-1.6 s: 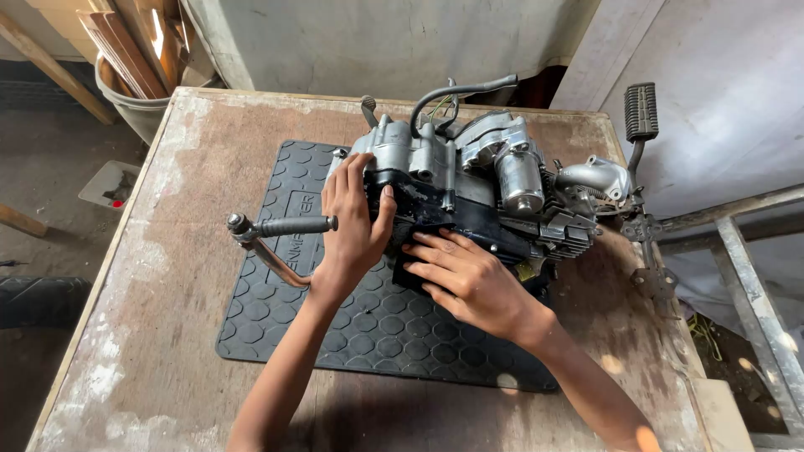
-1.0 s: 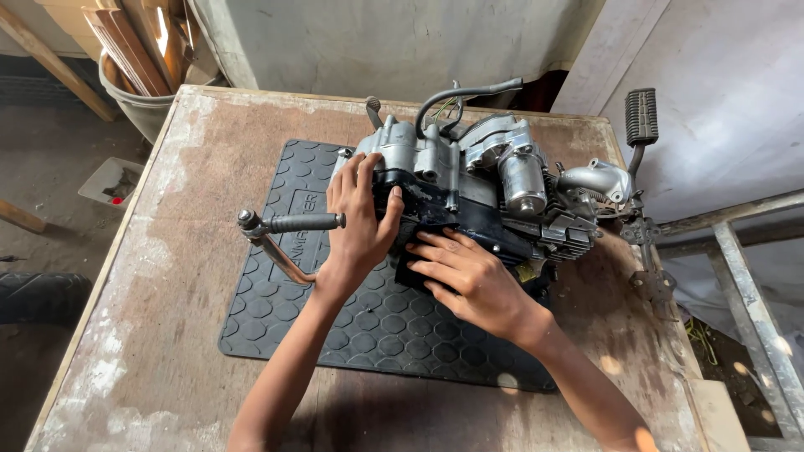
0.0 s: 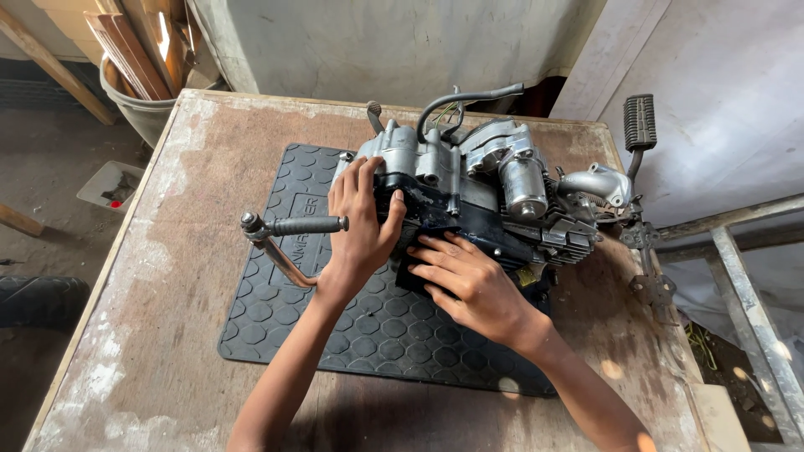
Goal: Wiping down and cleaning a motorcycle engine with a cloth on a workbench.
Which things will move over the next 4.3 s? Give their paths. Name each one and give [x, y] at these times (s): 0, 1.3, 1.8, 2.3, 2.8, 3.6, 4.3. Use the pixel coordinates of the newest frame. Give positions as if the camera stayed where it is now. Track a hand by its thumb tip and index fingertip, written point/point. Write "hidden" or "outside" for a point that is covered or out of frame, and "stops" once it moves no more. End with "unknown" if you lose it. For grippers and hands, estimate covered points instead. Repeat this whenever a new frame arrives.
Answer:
dark blue cloth: [428, 265] [423, 267] [429, 267] [437, 268] [431, 264] [439, 259] [445, 263]
right hand: [424, 280]/[413, 271] [416, 279]/[410, 270] [417, 285]/[411, 273] [441, 268]/[440, 263] [429, 275]/[428, 276] [437, 275]/[437, 273] [446, 267]/[447, 261]

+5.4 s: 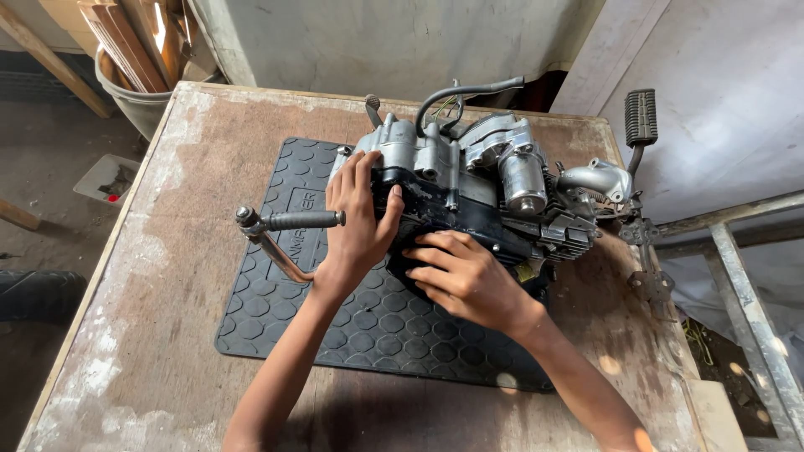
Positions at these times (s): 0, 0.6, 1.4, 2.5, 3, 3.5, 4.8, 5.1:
right hand: [413, 278]/[413, 274] [409, 278]/[407, 274] [412, 279]/[415, 272] [431, 265]/[434, 249] [431, 270]/[431, 266] [413, 277]/[411, 275] [414, 275]/[413, 266] [433, 272]/[432, 259]

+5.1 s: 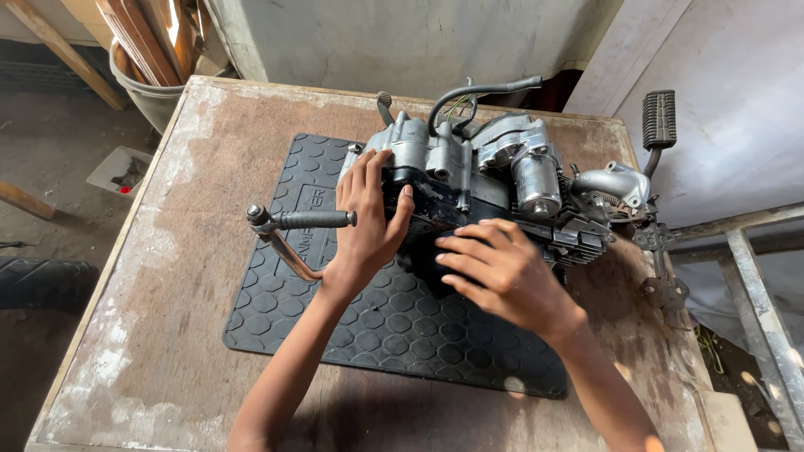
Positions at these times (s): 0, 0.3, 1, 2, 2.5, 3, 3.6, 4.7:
right hand: [442, 274]/[441, 261] [436, 275]/[435, 258] [432, 276]/[430, 261] [434, 278]/[430, 275] [423, 286]/[419, 275] [446, 271]/[447, 264] [449, 268]/[448, 263] [427, 278]/[424, 277]

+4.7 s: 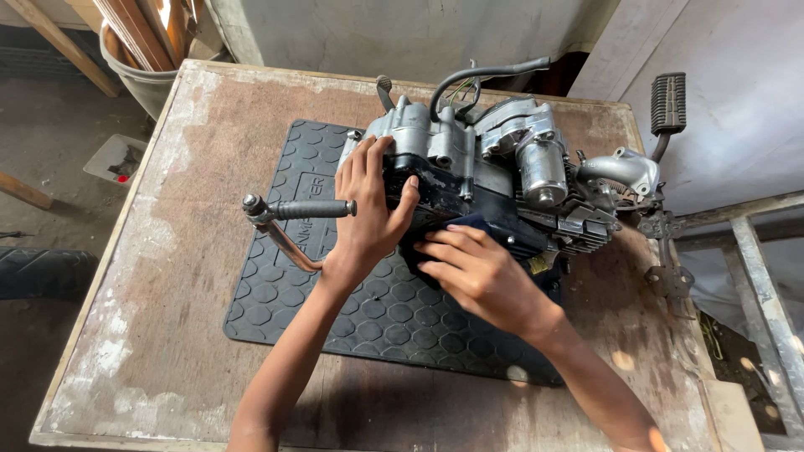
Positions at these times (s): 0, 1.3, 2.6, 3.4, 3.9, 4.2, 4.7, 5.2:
dark blue cloth: [446, 245] [460, 240] [463, 244] [459, 243] [450, 250] [459, 244] [454, 248] [450, 243]
right hand: [429, 267]/[426, 267] [422, 266]/[415, 263] [429, 262]/[427, 255] [412, 293]/[410, 285] [437, 263]/[435, 250] [413, 286]/[414, 274] [430, 265]/[430, 256] [443, 257]/[441, 249]

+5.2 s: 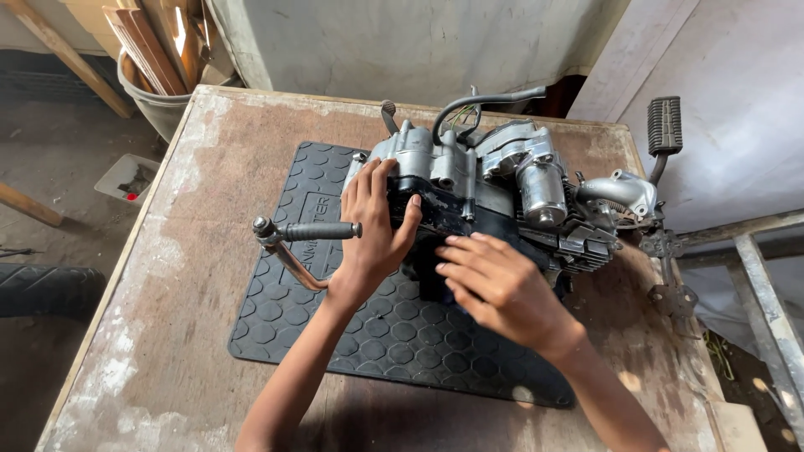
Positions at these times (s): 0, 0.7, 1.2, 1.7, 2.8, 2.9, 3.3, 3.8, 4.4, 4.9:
dark blue cloth: [452, 265] [449, 271] [463, 258] [461, 259] [463, 258] [471, 256] [467, 259] [466, 261] [475, 265] [455, 269]
right hand: [446, 278]/[444, 270] [460, 268]/[458, 264] [433, 286]/[429, 278] [417, 293]/[417, 290] [454, 268]/[455, 262] [434, 280]/[435, 270] [442, 280]/[441, 270] [418, 294]/[412, 285] [428, 289]/[422, 276] [451, 272]/[450, 262]

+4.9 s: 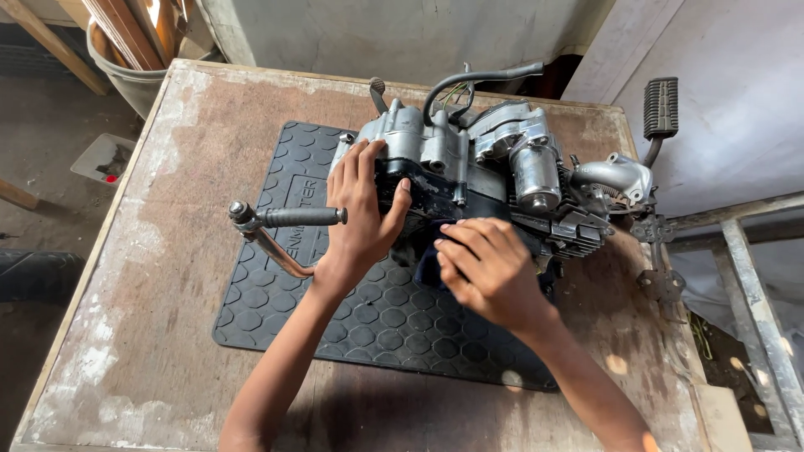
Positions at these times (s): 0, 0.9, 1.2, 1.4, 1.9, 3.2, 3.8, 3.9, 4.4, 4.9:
dark blue cloth: [446, 254] [465, 247] [454, 251] [462, 247] [454, 246] [467, 224] [469, 230] [472, 228] [464, 230] [459, 236]
right hand: [442, 256]/[441, 246] [406, 277]/[403, 269] [440, 256]/[439, 248] [428, 264]/[426, 255] [448, 249]/[449, 240] [445, 249]/[429, 240] [427, 267]/[413, 260] [436, 259]/[427, 248] [422, 277]/[418, 273] [405, 288]/[404, 278]

